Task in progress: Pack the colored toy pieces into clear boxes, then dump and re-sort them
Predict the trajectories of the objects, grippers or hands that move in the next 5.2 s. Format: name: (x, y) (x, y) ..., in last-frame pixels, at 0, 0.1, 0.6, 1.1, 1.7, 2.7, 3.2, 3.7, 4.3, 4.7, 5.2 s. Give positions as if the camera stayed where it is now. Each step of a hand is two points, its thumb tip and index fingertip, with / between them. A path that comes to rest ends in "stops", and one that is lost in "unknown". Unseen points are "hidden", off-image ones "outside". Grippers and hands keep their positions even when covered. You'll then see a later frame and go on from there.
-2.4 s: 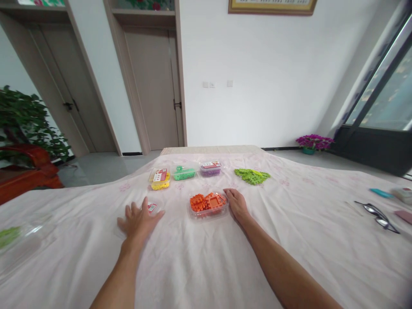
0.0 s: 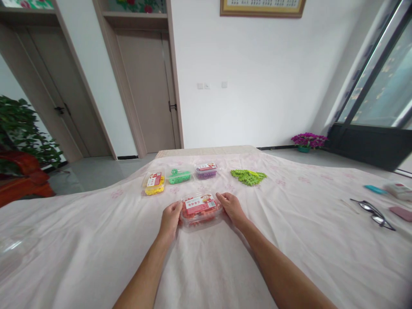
clear box of red toy pieces: (202, 215) (202, 214) (203, 215) (207, 215) (207, 215) (198, 200) (195, 193) stops
clear lid with red and white label: (200, 204) (200, 204) (202, 205) (206, 206) (206, 207) (197, 193) (194, 185) stops
clear plastic box: (13, 255) (13, 255) (13, 255) (13, 255) (13, 255) (13, 255) (13, 255) (13, 255) outside outside (137, 242)
clear lid with brown and white label: hidden hidden hidden hidden hidden hidden hidden outside outside outside (136, 231)
right hand: (217, 194)/(218, 201) (217, 194)/(218, 200) (217, 192)/(216, 200) (218, 193)/(220, 197) (219, 195)/(222, 198) (226, 191)/(220, 194) (226, 192)/(221, 195) (221, 196)/(218, 197) stops

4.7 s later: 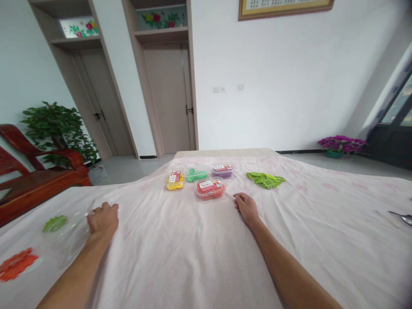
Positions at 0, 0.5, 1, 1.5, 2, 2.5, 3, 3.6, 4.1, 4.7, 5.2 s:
clear box of red toy pieces: (211, 191) (211, 191) (211, 191) (211, 191) (211, 191) (211, 191) (211, 191) (211, 191) (211, 191) (211, 190) (232, 184)
clear lid with red and white label: (210, 185) (210, 185) (210, 185) (210, 185) (210, 185) (210, 185) (210, 185) (210, 185) (210, 185) (210, 185) (231, 179)
clear plastic box: (72, 235) (166, 224) (222, 221) (224, 220) (242, 209) (300, 175) (275, 171) (273, 192) (261, 198) (222, 213) (222, 213)
clear lid with brown and white label: (71, 231) (164, 217) (219, 212) (218, 210) (231, 207) (209, 194) (210, 193) (206, 192) (192, 195) (178, 201) (180, 202)
bunch of lime green toy pieces: (265, 179) (265, 179) (265, 179) (265, 179) (265, 179) (265, 179) (265, 179) (267, 196) (272, 200) (271, 190) (271, 190)
left hand: (112, 212)/(116, 211) (189, 219)/(193, 222) (237, 226)/(240, 230) (237, 230)/(243, 235) (219, 209)/(224, 198) (204, 199)/(199, 201) (207, 198)/(202, 202) (203, 198)/(200, 202) (188, 197)/(186, 198) (187, 197)/(191, 197) (204, 200)/(207, 202)
right hand: (236, 197)/(233, 197) (236, 197)/(233, 198) (242, 193)/(237, 194) (236, 198)/(234, 204) (253, 201)/(245, 192) (310, 177)/(316, 167) (287, 179)/(286, 166) (293, 195)/(278, 179) (267, 186)/(263, 180) (226, 181)/(227, 187) unknown

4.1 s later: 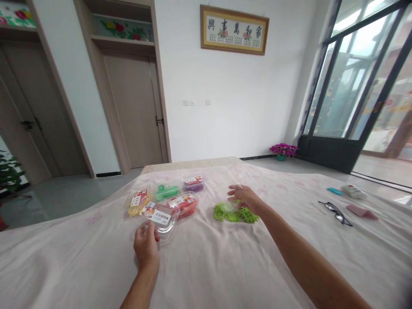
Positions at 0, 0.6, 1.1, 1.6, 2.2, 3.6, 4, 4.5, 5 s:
clear box of red toy pieces: (184, 207) (182, 207) (204, 196) (223, 187) stops
clear lid with red and white label: (182, 202) (180, 202) (203, 191) (222, 183) stops
clear plastic box: (228, 210) (189, 238) (189, 238) (189, 238) (194, 230) (197, 228) (192, 226) stops
clear lid with brown and white label: (158, 218) (140, 230) (144, 231) stops
lime green gear piece: hidden hidden hidden hidden (219, 210) (189, 228) (188, 223) stops
left hand: (153, 222)/(151, 224) (151, 222)/(158, 220) (173, 222)/(177, 223) (170, 219)/(171, 217) (188, 233)/(186, 219) (189, 234)/(188, 221) (187, 232)/(187, 234) (186, 231)/(182, 218) (186, 231)/(187, 225)
right hand: (234, 195)/(230, 189) (196, 195)/(198, 201) unknown

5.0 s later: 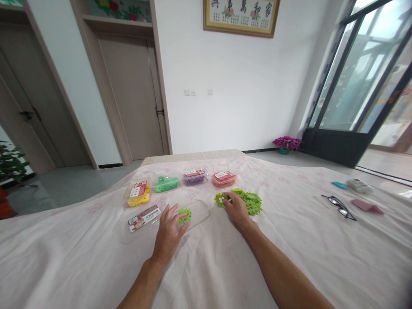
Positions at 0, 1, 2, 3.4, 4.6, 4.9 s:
clear plastic box: (192, 215) (195, 215) (197, 216) (204, 216) stops
lime green square toy piece: hidden (231, 206) (231, 206) (234, 196) (213, 198) (209, 206)
left hand: (186, 222)/(186, 216) (188, 224)/(189, 219) (188, 225)/(190, 222) (192, 228)/(194, 220) stops

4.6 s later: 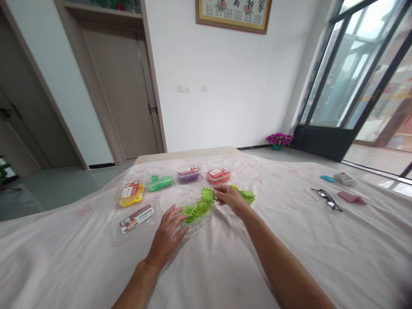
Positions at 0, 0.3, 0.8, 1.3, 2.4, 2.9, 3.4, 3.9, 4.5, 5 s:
lime green square toy piece: (207, 196) (203, 204) hidden hidden hidden hidden hidden hidden hidden hidden
lime green toothed ring piece: hidden (239, 207) (239, 207) (239, 207) (239, 207) (234, 208) (234, 208) (233, 207) (240, 206) (247, 194)
left hand: (186, 227)/(187, 219) (186, 227)/(187, 219) (186, 227)/(187, 218) (186, 226)/(188, 219) (186, 227)/(189, 216) (195, 232)/(201, 227) (187, 227)/(191, 221) (185, 222)/(190, 213) (189, 226)/(192, 216) (184, 225)/(188, 215)
right hand: (214, 192)/(214, 190) (234, 191)/(232, 187) (246, 195)/(250, 188) (245, 194)/(242, 187) (229, 196)/(226, 191) (238, 212)/(236, 203) (235, 212)/(233, 202) (234, 213)/(232, 204) (237, 202)/(239, 199) (245, 193)/(247, 194)

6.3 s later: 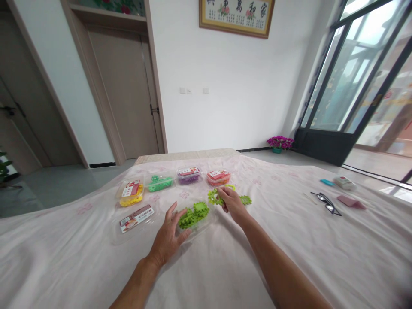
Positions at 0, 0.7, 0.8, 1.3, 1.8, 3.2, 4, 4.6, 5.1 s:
bunch of lime green toy pieces: (222, 196) (195, 213) stops
lime green square toy piece: (245, 200) (245, 200) (245, 200) (242, 197) (225, 198) hidden hidden hidden hidden
lime green open frame piece: hidden (229, 197) (229, 197) (229, 197) hidden (228, 196) (225, 197) (223, 193) (199, 205)
right hand: (218, 189)/(217, 195) (208, 203)/(204, 203) (216, 197)/(212, 195) (239, 199)/(244, 194) (226, 198)/(227, 191) (236, 197)/(233, 191) (229, 199)/(229, 203) (229, 193)/(226, 195) (205, 206)/(202, 210)

